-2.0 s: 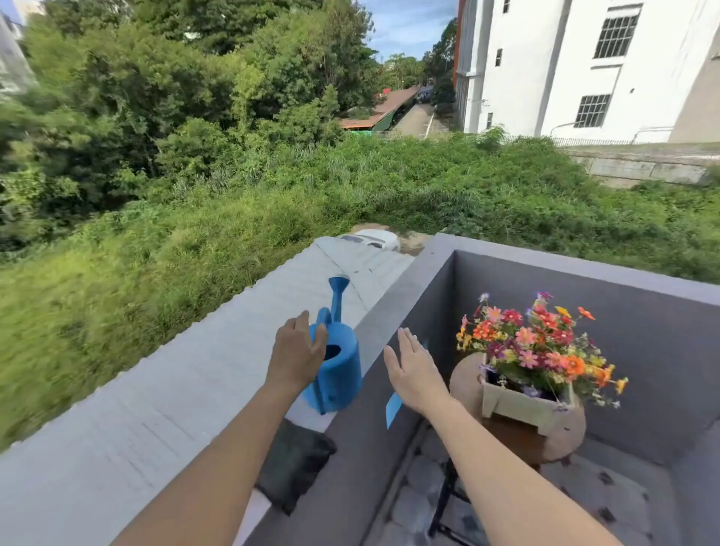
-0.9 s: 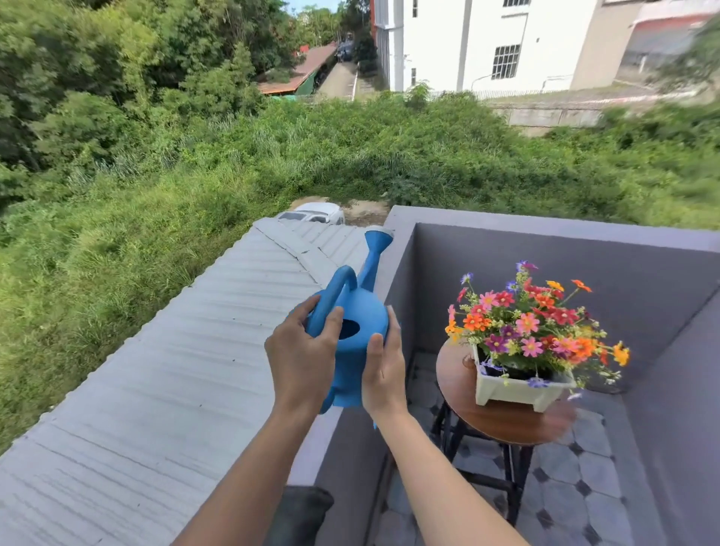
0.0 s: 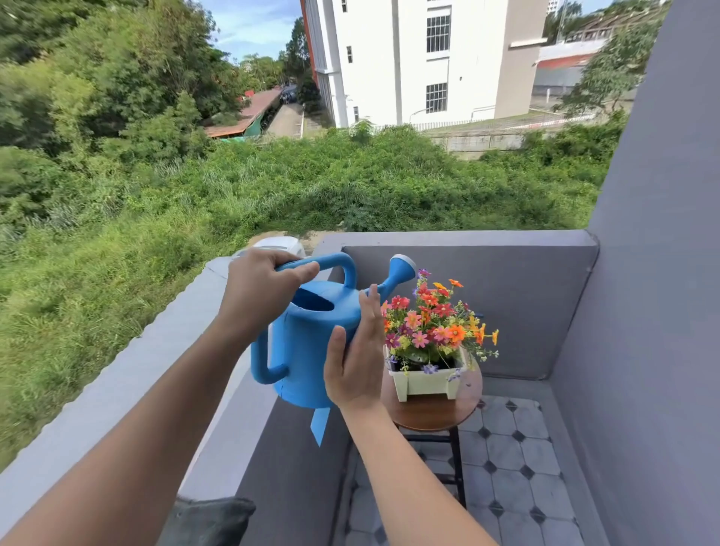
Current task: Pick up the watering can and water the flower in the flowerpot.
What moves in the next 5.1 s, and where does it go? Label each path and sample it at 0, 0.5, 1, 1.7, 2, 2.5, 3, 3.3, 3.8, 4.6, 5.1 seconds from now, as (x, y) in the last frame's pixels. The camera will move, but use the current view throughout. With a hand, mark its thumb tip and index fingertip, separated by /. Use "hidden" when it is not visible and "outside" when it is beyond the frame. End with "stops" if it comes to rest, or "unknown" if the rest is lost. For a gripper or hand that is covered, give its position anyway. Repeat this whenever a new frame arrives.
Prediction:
blue watering can: (316, 338) (321, 340) (309, 329) (291, 320) (304, 304) (277, 305) (307, 274) (286, 286) (307, 276) (296, 267) (288, 262)
left hand: (313, 259)/(311, 266) (331, 254)/(328, 260) (351, 239)/(345, 231) (349, 248)/(337, 233) (357, 225)/(348, 220) (351, 229)/(341, 224) (365, 191)/(349, 187) (351, 206)/(335, 202) (365, 192)/(347, 189) (355, 193)/(340, 188) (351, 193)/(335, 188)
right hand: (344, 317)/(364, 291) (339, 327)/(361, 290) (333, 316)/(364, 280) (311, 319)/(341, 280) (326, 301)/(353, 264) (301, 308)/(329, 267) (335, 261)/(353, 234) (318, 279)/(340, 243) (333, 257)/(354, 227) (320, 255)/(341, 224) (310, 255)/(338, 229)

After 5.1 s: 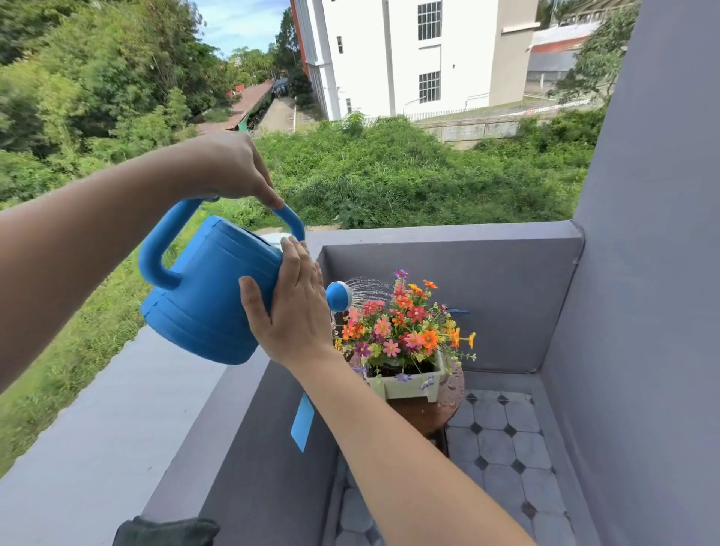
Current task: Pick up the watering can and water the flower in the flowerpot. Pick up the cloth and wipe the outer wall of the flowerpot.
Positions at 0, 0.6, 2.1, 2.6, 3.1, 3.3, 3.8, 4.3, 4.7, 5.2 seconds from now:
blue watering can: (216, 289) (227, 300) (227, 287) (211, 298) (222, 348) (231, 376) (206, 383) (198, 400) (200, 396) (212, 408)
dark grey and yellow cloth: (165, 534) (165, 534) (165, 534) (165, 534) (165, 534) (165, 534) (165, 534) (165, 534) (165, 534) outside
left hand: (290, 208)/(276, 202) (313, 216)/(300, 209) (292, 195)/(280, 193) (281, 208)/(270, 206) (215, 260)/(216, 262) (198, 309)/(199, 305) (154, 359)/(150, 351) (160, 386)/(153, 378) (161, 382)/(155, 370) (141, 533)/(102, 544)
right hand: (244, 279)/(283, 245) (256, 284)/(301, 250) (251, 261)/(290, 225) (239, 274)/(279, 237) (211, 337)/(240, 287) (216, 367)/(239, 321) (199, 375)/(219, 342) (201, 392)/(213, 361) (203, 387)/(222, 355) (183, 522)/(224, 499)

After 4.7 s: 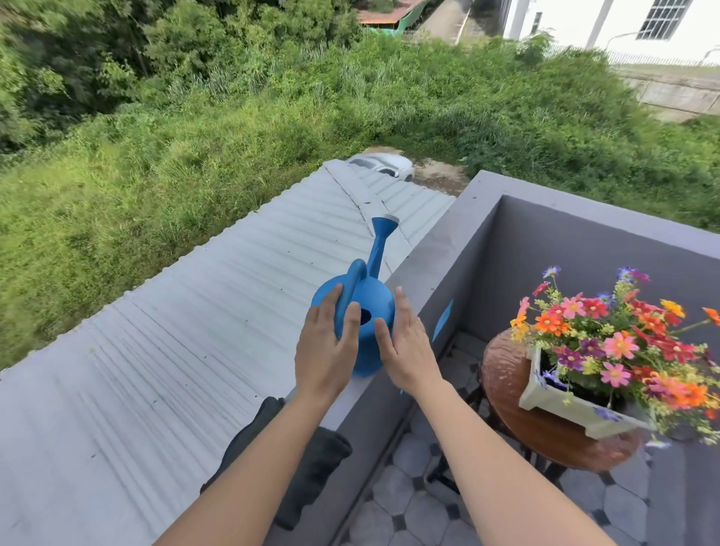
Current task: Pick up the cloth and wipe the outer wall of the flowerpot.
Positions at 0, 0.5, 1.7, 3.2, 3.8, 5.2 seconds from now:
dark grey and yellow cloth: (287, 464) (284, 465) (506, 433) (580, 352) (597, 348) (623, 340)
white square flowerpot with colourful flowers: (587, 391) (587, 391) (587, 391) (613, 364) (620, 366) (614, 350)
left hand: (356, 302)/(341, 281) (283, 420)/(247, 405) (502, 415)/(491, 402) (554, 351)/(564, 325) (547, 357)/(562, 328) (581, 340)/(614, 332)
right hand: (376, 318)/(396, 288) (322, 433)/(352, 424) (602, 472)/(615, 463) (619, 378)/(638, 365) (628, 385)/(649, 370) (626, 380)/(646, 356)

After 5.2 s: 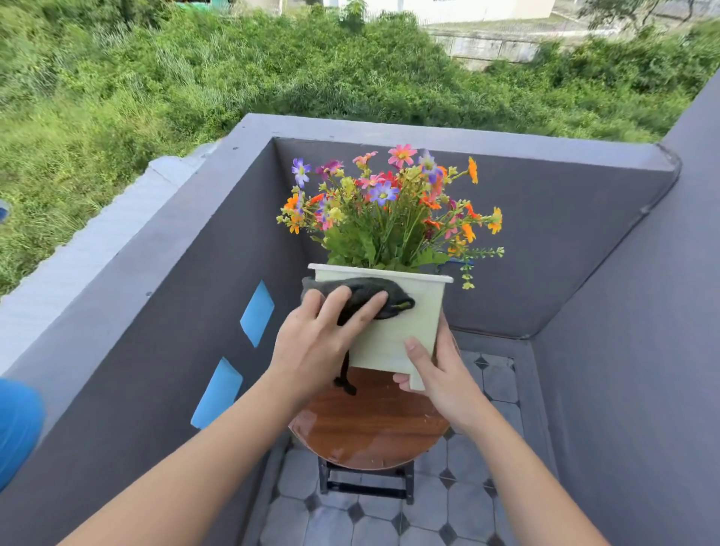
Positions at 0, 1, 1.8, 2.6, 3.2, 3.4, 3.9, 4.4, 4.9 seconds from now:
dark grey and yellow cloth: (360, 299) (304, 318) (313, 308) (290, 300) (255, 356) (259, 347) (296, 321) (331, 362) (351, 346)
white square flowerpot with colourful flowers: (382, 306) (379, 313) (400, 303) (399, 315) (361, 319) (354, 313) (401, 299) (425, 284) (427, 272)
left hand: (333, 311)/(372, 285) (332, 312)/(327, 292) (317, 316)/(319, 281) (270, 257)/(282, 231) (253, 299)/(261, 278) (265, 289)/(261, 270) (318, 355)/(311, 290) (341, 403)/(358, 352) (362, 376)/(393, 291)
right hand: (406, 338)/(426, 297) (401, 342)/(419, 304) (442, 313)/(440, 298) (472, 330)/(452, 305) (461, 330)/(438, 291) (464, 310)/(442, 268) (437, 337)/(413, 288) (470, 303)/(438, 275) (510, 324)/(427, 298)

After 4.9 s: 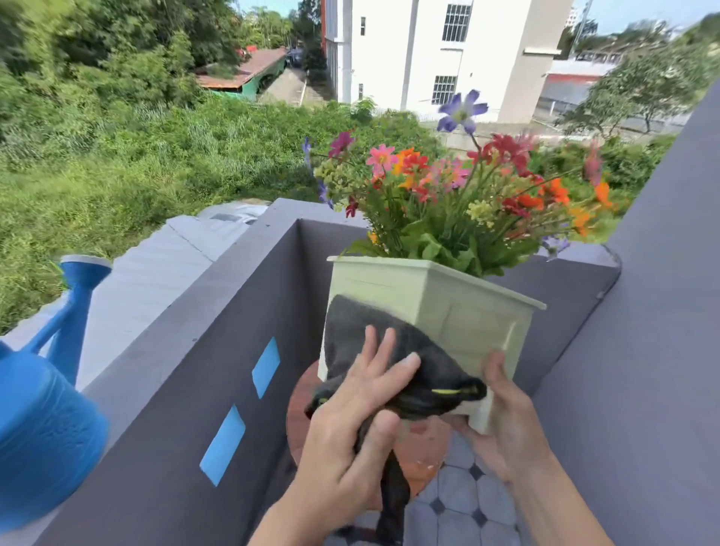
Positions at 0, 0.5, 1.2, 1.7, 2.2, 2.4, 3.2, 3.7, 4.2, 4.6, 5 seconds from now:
dark grey and yellow cloth: (388, 362) (348, 335) (341, 302) (386, 313) (340, 379) (338, 383) (320, 301) (346, 156) (296, 114) (338, 125) (264, 267)
white square flowerpot with colourful flowers: (433, 324) (437, 340) (438, 353) (453, 332) (441, 317) (426, 315) (416, 284) (463, 251) (451, 209) (484, 255) (446, 319)
left hand: (395, 384)/(416, 328) (374, 338)/(383, 305) (359, 295)/(374, 271) (403, 325)/(412, 288) (345, 291)/(358, 291) (349, 306)/(349, 298) (354, 292)/(320, 265) (364, 218)/(357, 86) (392, 92)/(384, 9) (257, 72)/(330, 5) (230, 233)/(251, 215)
right hand: (493, 362)/(431, 347) (495, 379)/(440, 344) (503, 391)/(435, 354) (519, 372)/(451, 341) (532, 346)/(465, 320) (513, 319)/(452, 305) (425, 308)/(447, 277) (489, 275)/(478, 240) (491, 232)/(472, 195) (568, 299)/(453, 270) (667, 401)/(465, 304)

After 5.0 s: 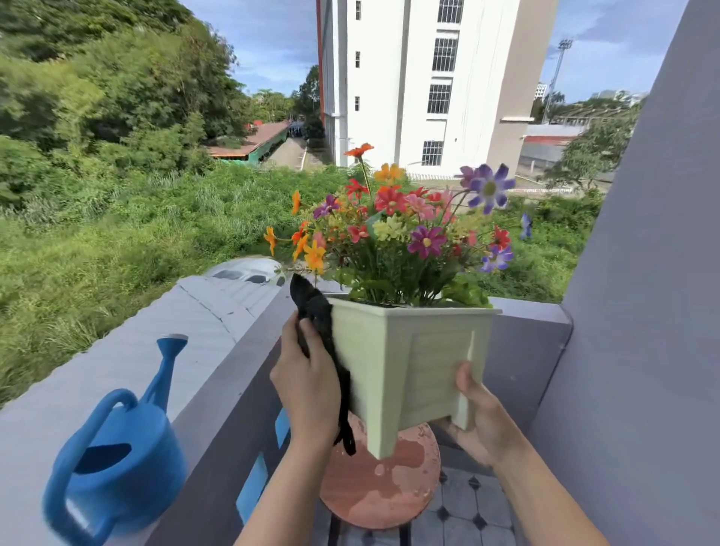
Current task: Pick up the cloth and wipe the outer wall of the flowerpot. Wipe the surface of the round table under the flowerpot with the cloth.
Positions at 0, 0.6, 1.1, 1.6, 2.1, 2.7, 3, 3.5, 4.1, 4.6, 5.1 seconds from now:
dark grey and yellow cloth: (323, 338) (322, 381) (338, 324) (312, 383) (297, 346) (384, 403) (374, 424) (398, 500) (415, 476) (402, 438) (354, 423)
white square flowerpot with colourful flowers: (407, 360) (418, 352) (421, 347) (397, 345) (366, 335) (463, 369) (474, 360) (472, 353) (458, 360) (451, 360) (442, 363)
left hand: (311, 324)/(314, 312) (333, 332)/(345, 329) (339, 325)/(345, 302) (338, 355)/(334, 348) (324, 344)/(313, 343) (385, 382)/(381, 386) (376, 414)/(366, 412) (419, 521)/(416, 518) (437, 473)/(444, 454) (407, 418)/(404, 400) (354, 403)/(345, 391)
right hand: (469, 383)/(421, 353) (497, 382)/(444, 359) (496, 370)/(451, 351) (461, 391)/(432, 359) (402, 333)/(412, 320) (473, 378)/(474, 373) (484, 365)/(489, 364) (484, 361)/(487, 355) (467, 368)/(472, 363) (460, 369)/(464, 366) (447, 370)/(453, 364)

